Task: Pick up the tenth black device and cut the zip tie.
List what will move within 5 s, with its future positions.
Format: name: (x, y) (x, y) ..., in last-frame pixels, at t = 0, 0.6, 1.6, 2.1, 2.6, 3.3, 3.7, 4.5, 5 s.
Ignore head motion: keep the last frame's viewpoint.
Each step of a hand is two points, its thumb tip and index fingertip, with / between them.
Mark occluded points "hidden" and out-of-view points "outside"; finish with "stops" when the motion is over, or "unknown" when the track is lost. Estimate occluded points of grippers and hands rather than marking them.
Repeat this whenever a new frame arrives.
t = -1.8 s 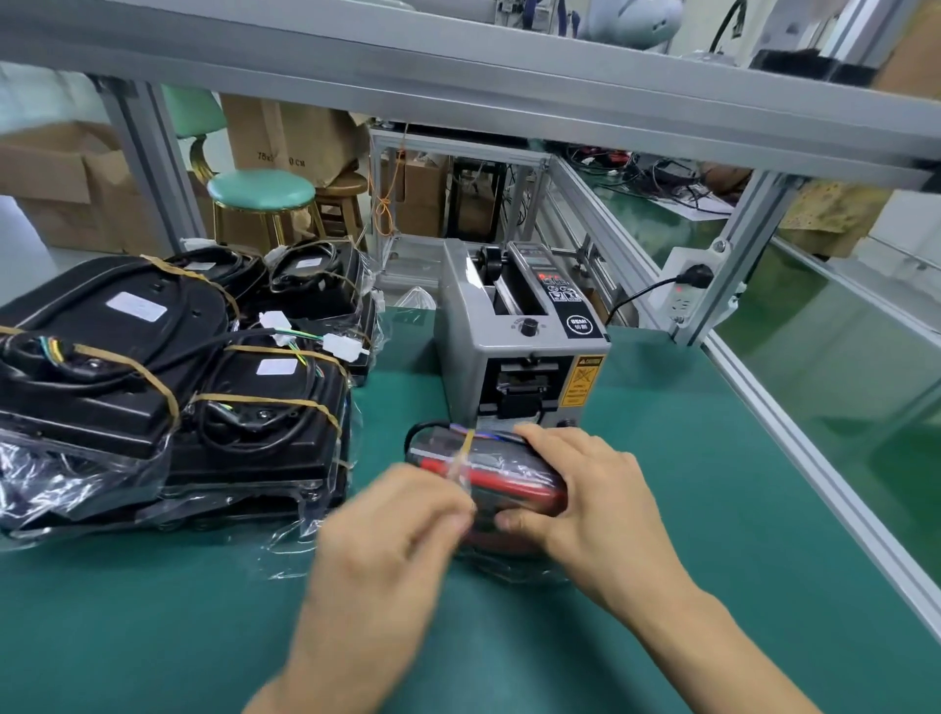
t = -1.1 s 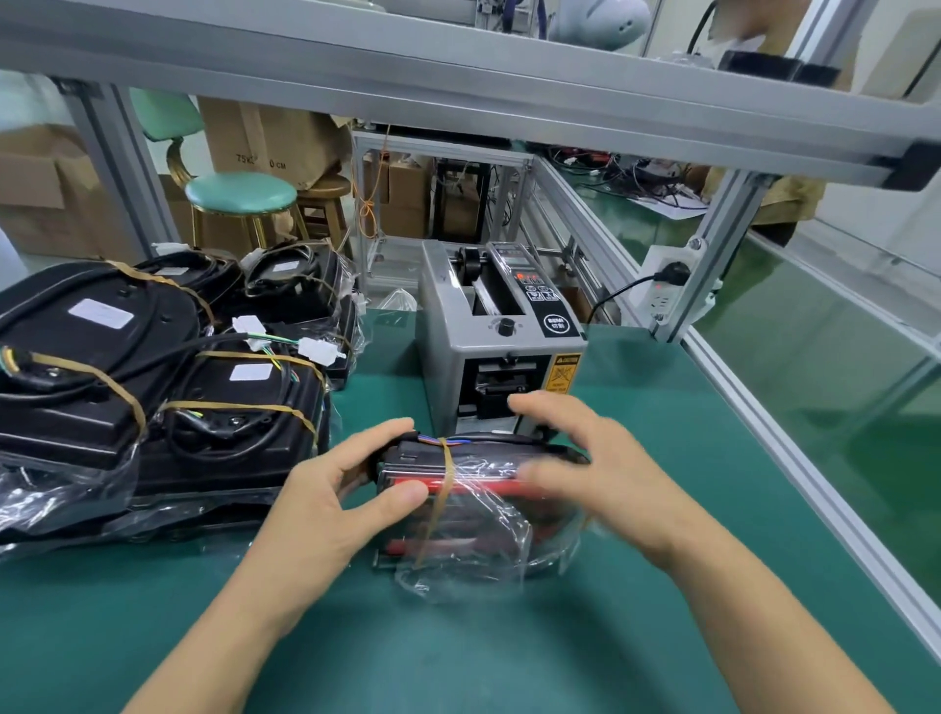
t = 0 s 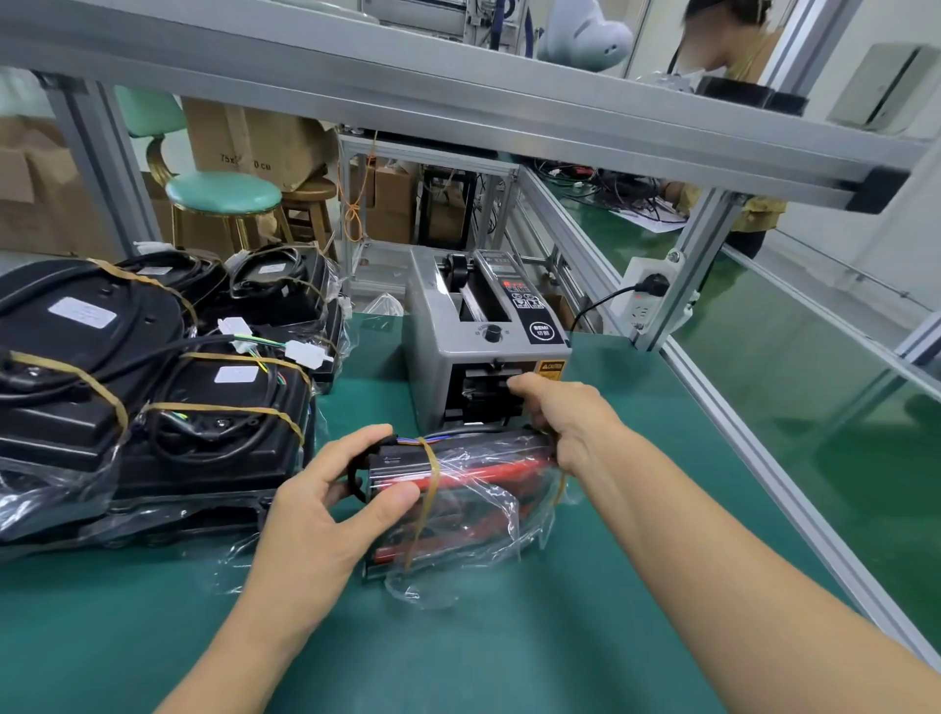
black and red device in a clear plastic bag: (459, 498) (445, 504) (431, 505) (429, 506) (430, 506) (435, 510) (440, 505) (462, 506) (416, 508)
left hand: (415, 505)/(405, 430) (457, 533)/(430, 458) (450, 526)/(429, 457) (453, 526)/(431, 459) (459, 524)/(435, 460) (466, 531)/(439, 459) (459, 536)/(437, 457) (436, 492)/(456, 451) (374, 547)/(398, 466)
right hand: (501, 382)/(515, 391) (442, 475)/(445, 491) (428, 487)/(425, 493) (425, 485)/(426, 496) (425, 497)/(430, 508) (439, 498)/(449, 511) (454, 477)/(458, 440) (462, 472)/(453, 445) (512, 504)/(500, 454)

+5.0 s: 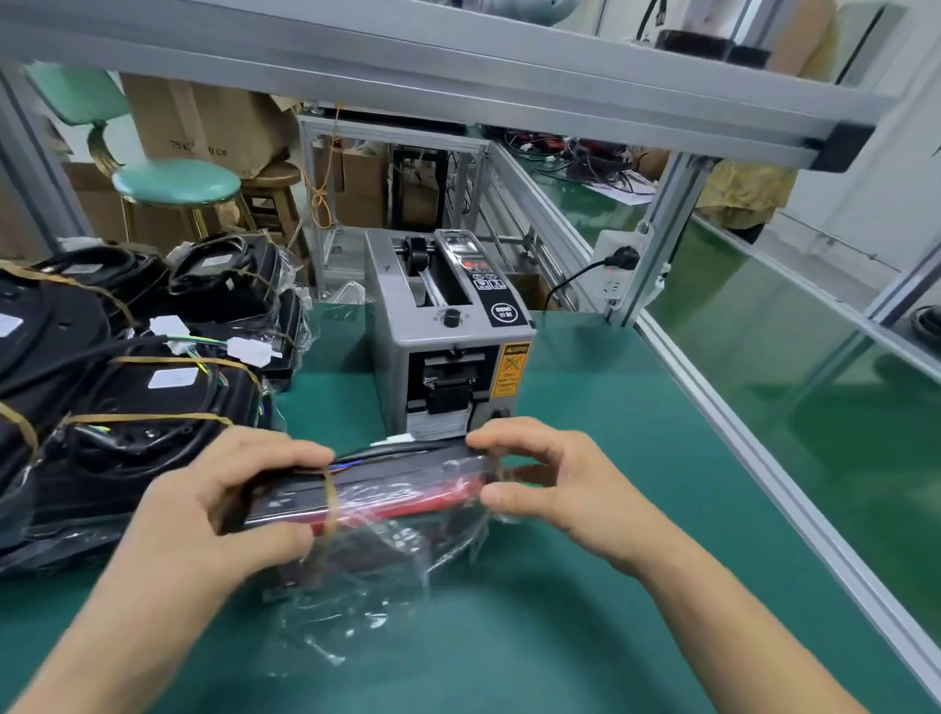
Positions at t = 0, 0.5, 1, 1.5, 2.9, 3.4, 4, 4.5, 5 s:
black and red device in a clear plastic bag: (370, 511) (390, 518) (391, 516) (379, 515) (378, 515) (378, 513) (371, 506) (385, 517) (387, 525)
left hand: (322, 557)/(345, 469) (441, 548)/(444, 475) (435, 539)/(434, 467) (442, 536)/(434, 461) (433, 551)/(421, 475) (444, 523)/(416, 454) (428, 532)/(409, 465) (425, 473)/(430, 486) (433, 502)/(416, 520)
right hand: (477, 497)/(463, 446) (469, 487)/(475, 491) (474, 473)/(459, 466) (477, 477)/(482, 499) (459, 474)/(444, 477) (435, 453)/(448, 463) (406, 569)/(444, 582) (450, 478)/(432, 468) (441, 460)/(423, 452)

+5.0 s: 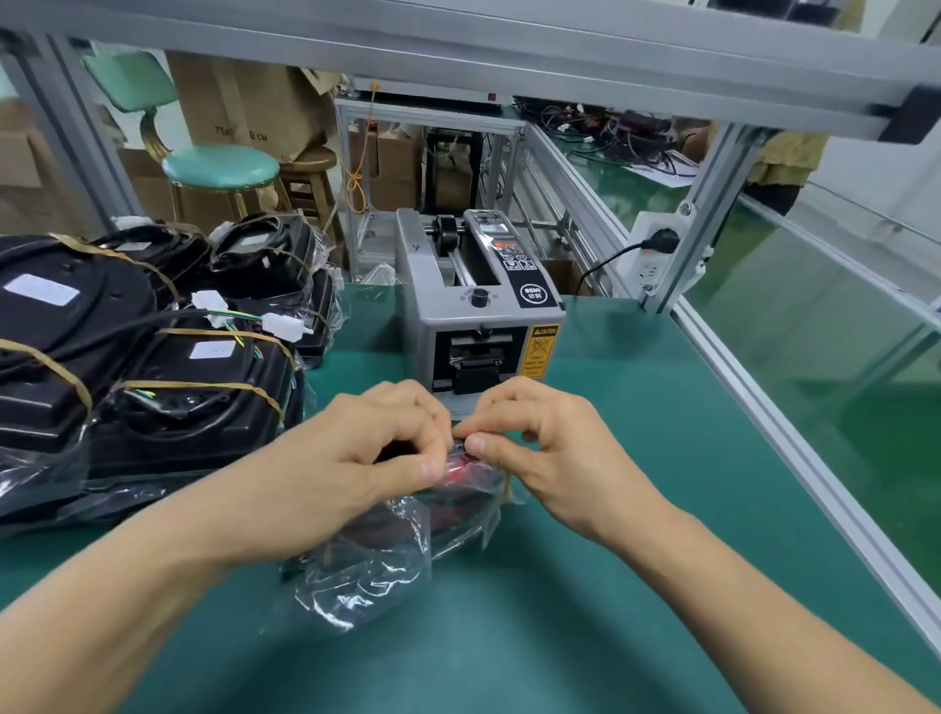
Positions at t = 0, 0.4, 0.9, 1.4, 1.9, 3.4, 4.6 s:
black and red device in a clear plastic bag: (407, 498) (405, 480) (393, 482) (395, 481) (391, 481) (393, 480) (431, 477)
left hand: (452, 476)/(435, 493) (457, 490)/(443, 424) (448, 469)/(433, 400) (449, 472)/(432, 405) (448, 476)/(437, 403) (459, 482)/(456, 445) (436, 484)/(459, 412)
right hand: (463, 438)/(445, 430) (461, 474)/(451, 436) (484, 348)/(483, 350) (485, 355)/(498, 363) (460, 436)/(457, 446) (451, 446)/(452, 454) (481, 531)/(503, 408)

